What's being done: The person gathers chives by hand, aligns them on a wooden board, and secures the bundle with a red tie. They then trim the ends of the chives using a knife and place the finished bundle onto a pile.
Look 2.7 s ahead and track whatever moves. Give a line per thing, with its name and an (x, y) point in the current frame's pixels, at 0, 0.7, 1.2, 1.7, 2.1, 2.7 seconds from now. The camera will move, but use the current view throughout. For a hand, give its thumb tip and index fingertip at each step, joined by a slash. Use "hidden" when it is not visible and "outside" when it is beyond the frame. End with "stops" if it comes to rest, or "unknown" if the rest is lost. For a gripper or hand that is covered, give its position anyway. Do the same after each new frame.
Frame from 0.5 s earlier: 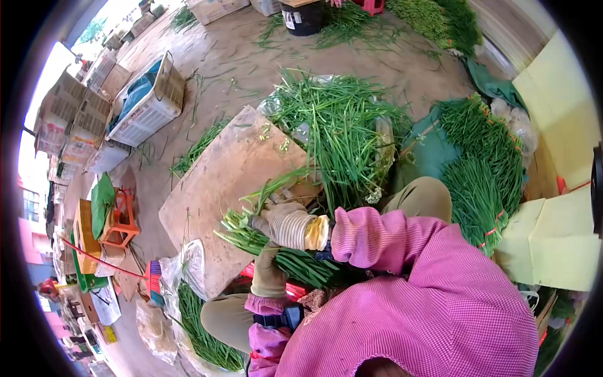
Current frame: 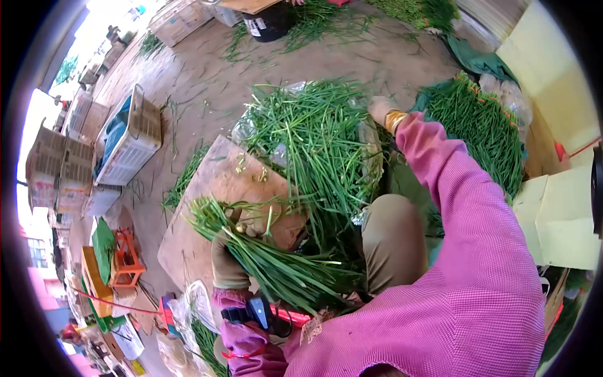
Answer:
bunch of green chives: (266, 258) (310, 179) (315, 176) (347, 167) (336, 169) (282, 287)
left hand: (228, 226)/(239, 207) (309, 152)/(313, 151) (314, 147)/(321, 150) (351, 152)/(336, 143) (342, 152)/(340, 146) (260, 271)/(287, 258)
right hand: (364, 117)/(368, 111) (330, 169)/(330, 169) (371, 114)/(376, 113) (367, 139)/(359, 131) (380, 134)/(379, 119) (274, 244)/(253, 207)

